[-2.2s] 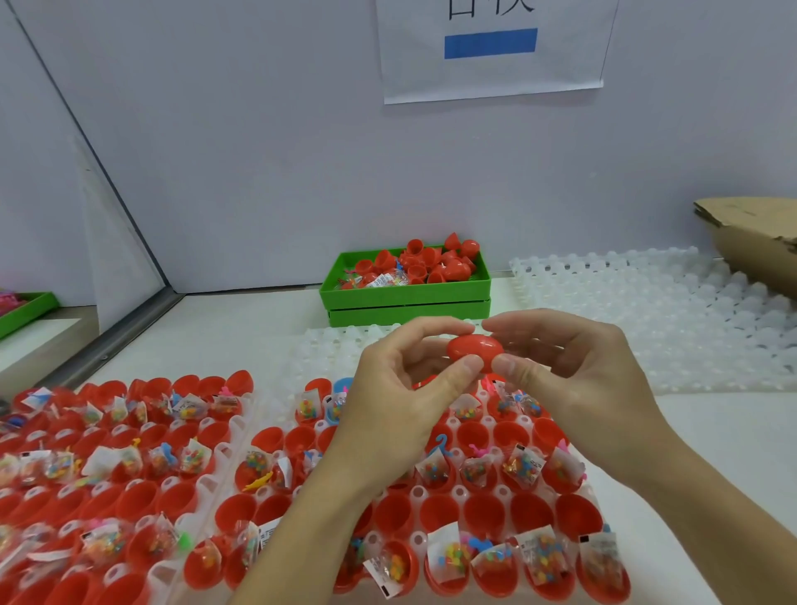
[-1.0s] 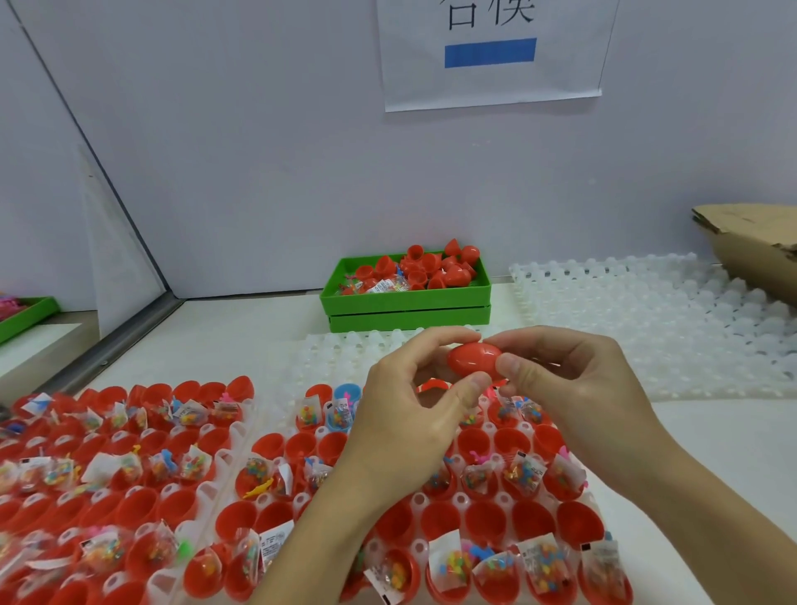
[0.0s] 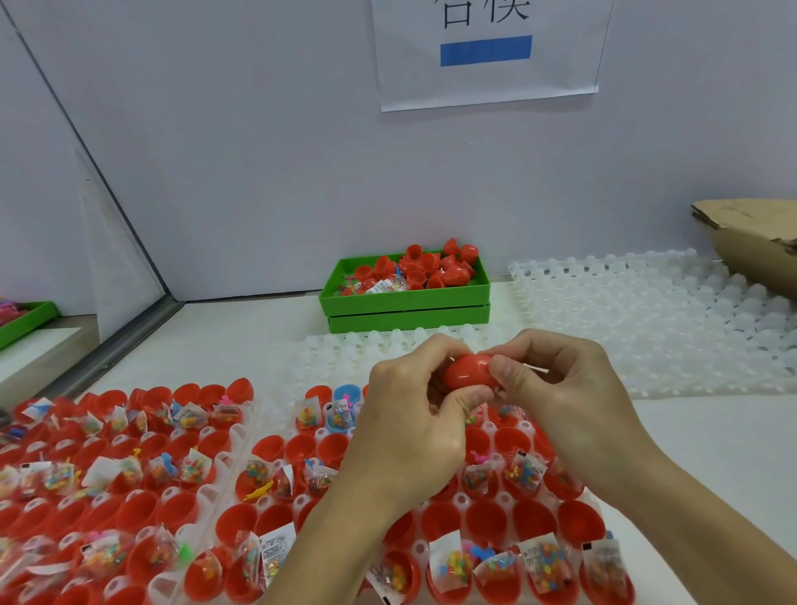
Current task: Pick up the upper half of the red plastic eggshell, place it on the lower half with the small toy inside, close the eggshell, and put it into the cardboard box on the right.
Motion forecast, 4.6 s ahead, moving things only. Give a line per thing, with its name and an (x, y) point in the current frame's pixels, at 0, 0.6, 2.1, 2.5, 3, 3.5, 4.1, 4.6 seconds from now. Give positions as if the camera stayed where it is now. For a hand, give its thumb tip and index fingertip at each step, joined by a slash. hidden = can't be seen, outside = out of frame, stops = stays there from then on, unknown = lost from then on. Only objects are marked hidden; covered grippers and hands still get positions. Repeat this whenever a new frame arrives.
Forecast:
red plastic toy egg: (470, 373) (468, 363) (469, 367) (471, 367) (470, 355) (471, 366) (476, 378) (474, 377)
left hand: (493, 388)/(487, 364) (498, 378)/(485, 344) (490, 375)/(482, 343) (483, 380)/(489, 348) (481, 368)/(483, 327) (485, 381)/(484, 353) (483, 394)/(492, 350) (495, 395)/(495, 360)
right hand: (483, 360)/(480, 369) (495, 357)/(472, 345) (498, 348)/(472, 356) (500, 344)/(477, 364) (497, 344)/(485, 368) (495, 356)/(479, 374) (486, 371)/(494, 393) (484, 363)/(458, 380)

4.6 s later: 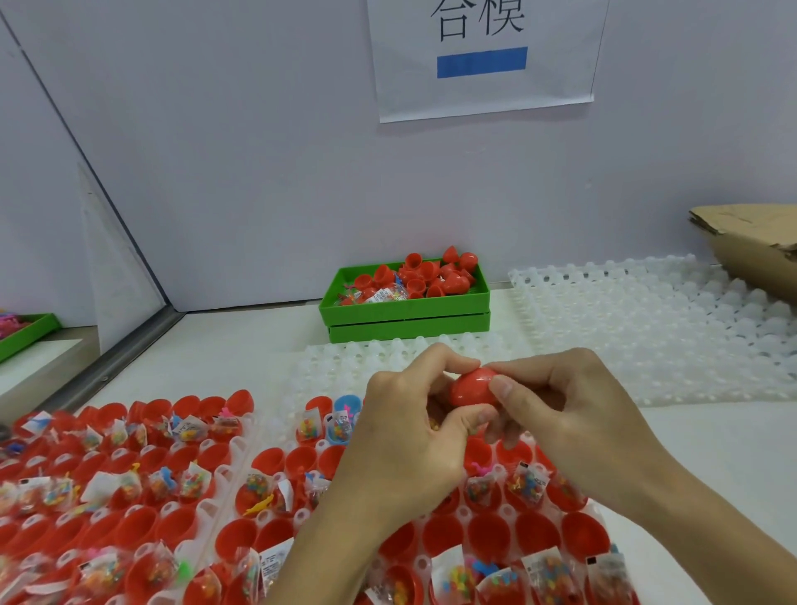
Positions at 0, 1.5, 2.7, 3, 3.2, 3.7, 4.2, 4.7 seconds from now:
red plastic toy egg: (474, 388) (496, 368) (489, 366) (484, 356) (479, 362) (446, 345) (442, 358) (477, 365)
left hand: (495, 406)/(495, 371) (494, 388)/(486, 359) (496, 359)/(485, 376) (468, 337)/(481, 354) (490, 374)/(480, 361) (435, 341)/(476, 358) (476, 373)/(452, 357) (490, 394)/(480, 340)
right hand: (484, 374)/(458, 392) (518, 328)/(459, 382) (476, 393)/(467, 361) (469, 388)/(476, 331) (465, 393)/(466, 332) (476, 380)/(479, 319) (478, 365)/(468, 350) (475, 380)/(459, 346)

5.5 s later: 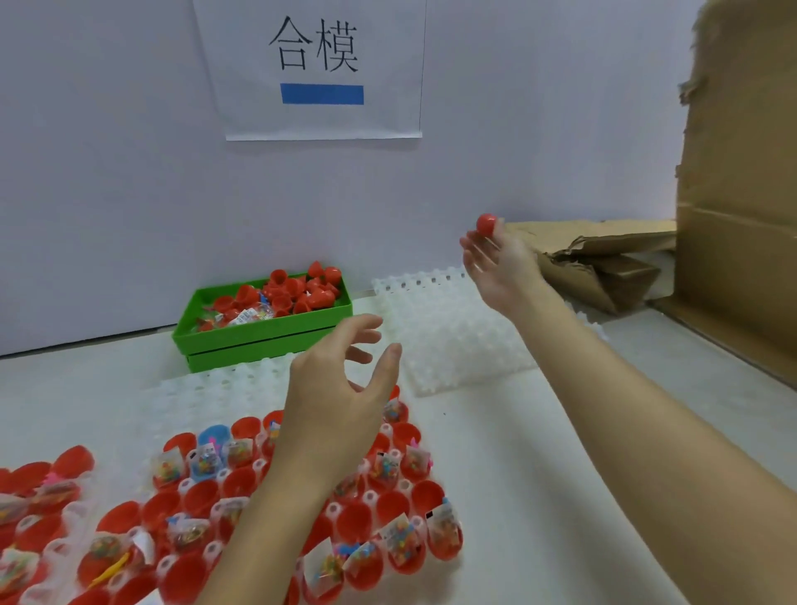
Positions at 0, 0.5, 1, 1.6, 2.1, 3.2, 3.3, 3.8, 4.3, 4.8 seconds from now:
red plastic toy egg: (487, 225) (572, 235) (621, 217) hidden hidden hidden hidden hidden hidden hidden
red plastic eggshell with toy inside: (173, 460) (173, 460) (173, 460) (173, 460) (168, 460) (353, 378) (358, 375) (363, 352) (344, 359) (333, 377)
left hand: (396, 341)/(388, 313) (377, 333)/(378, 313) (334, 374)/(340, 380) (124, 383)/(138, 385) (186, 426)/(191, 421) (343, 345)/(371, 348) (350, 343)/(377, 347) (345, 300)/(339, 308) (348, 384)/(336, 356) (337, 396)/(326, 360)
right hand: (493, 221)/(471, 229) (549, 233)/(516, 222) (457, 311)/(440, 314) (412, 352)/(393, 349) (413, 353)/(394, 352) (357, 363)/(334, 360) (368, 360)/(345, 353) (370, 336)/(360, 333) (355, 351)/(349, 344) (342, 397)/(338, 356)

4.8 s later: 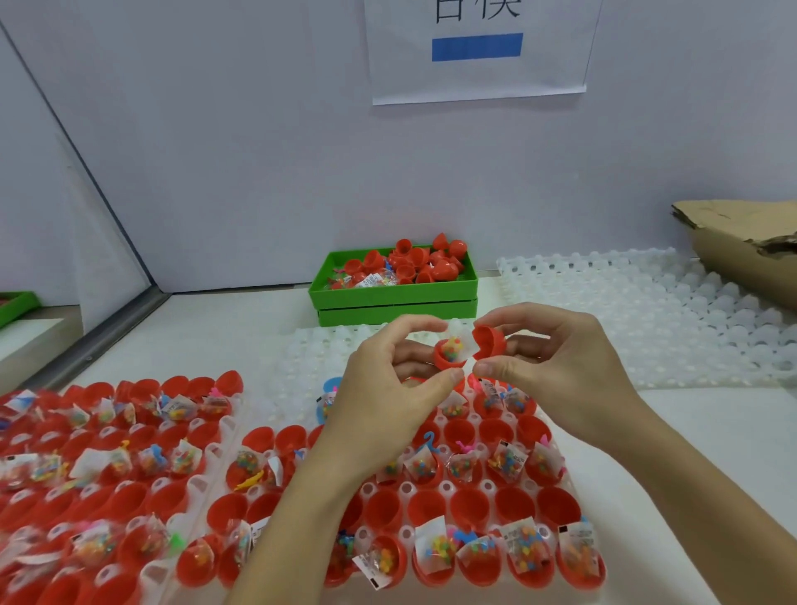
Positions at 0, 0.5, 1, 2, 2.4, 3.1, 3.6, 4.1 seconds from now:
left hand: (464, 372)/(456, 331) (459, 367)/(465, 336) (455, 355)/(466, 344) (449, 351)/(463, 342) (458, 353)/(466, 343) (463, 350)/(470, 328) (456, 346)/(467, 329) (452, 344)/(465, 330)

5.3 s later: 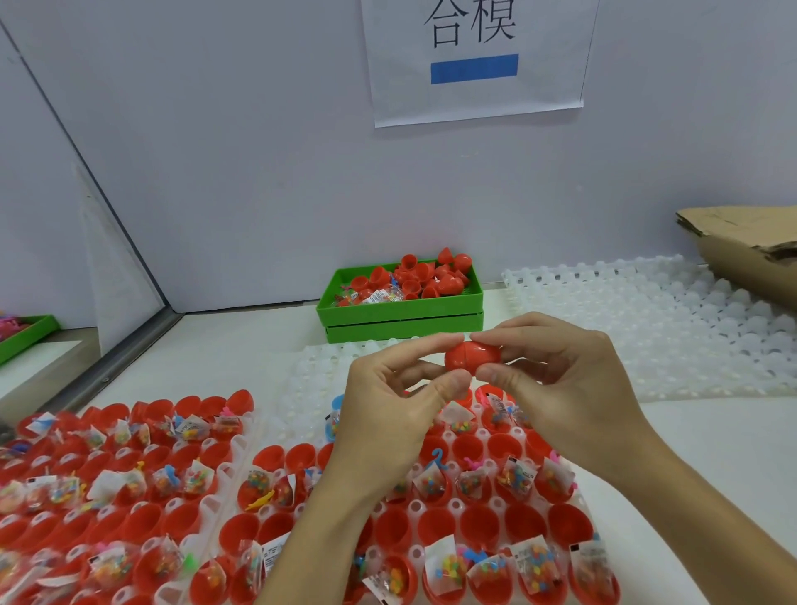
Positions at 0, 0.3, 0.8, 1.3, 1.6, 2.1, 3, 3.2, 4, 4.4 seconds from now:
red plastic eggshell with toy inside: (472, 358) (469, 360) (472, 360) (471, 364) (473, 369) (471, 368) (469, 385) (473, 374) (471, 381) (469, 380)
left hand: (467, 375)/(466, 332) (468, 373)/(469, 329) (471, 371)/(468, 336) (473, 375)/(468, 341) (465, 380)/(474, 345) (470, 379)/(471, 340) (445, 383)/(470, 364) (451, 384)/(473, 349) (440, 385)/(465, 356) (444, 381)/(467, 350)
right hand: (476, 369)/(467, 336) (473, 370)/(466, 335) (486, 370)/(472, 331) (477, 372)/(471, 340) (475, 372)/(469, 346) (475, 374)/(468, 345) (483, 388)/(461, 364) (479, 379)/(471, 356) (480, 388)/(466, 365) (486, 381)/(462, 356)

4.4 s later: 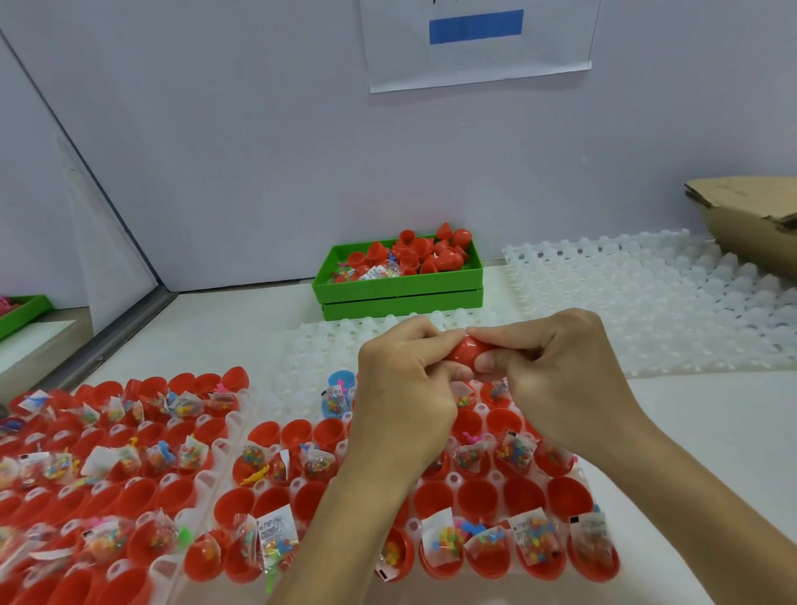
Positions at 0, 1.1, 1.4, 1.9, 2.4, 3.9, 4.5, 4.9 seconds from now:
red plastic eggshell with toy inside: (468, 353) (474, 332) (472, 333) (485, 325) (478, 331) (472, 342) (471, 355) (471, 353)
left hand: (442, 354)/(466, 322) (481, 358)/(469, 296) (469, 347)/(468, 295) (485, 342)/(483, 309) (478, 356)/(473, 307) (458, 356)/(465, 321) (444, 363)/(462, 327) (449, 357)/(472, 351)
right hand: (485, 354)/(460, 329) (479, 349)/(455, 306) (470, 352)/(459, 314) (509, 305)/(455, 335) (480, 328)/(471, 316) (478, 338)/(468, 334) (475, 352)/(463, 349) (475, 353)/(457, 350)

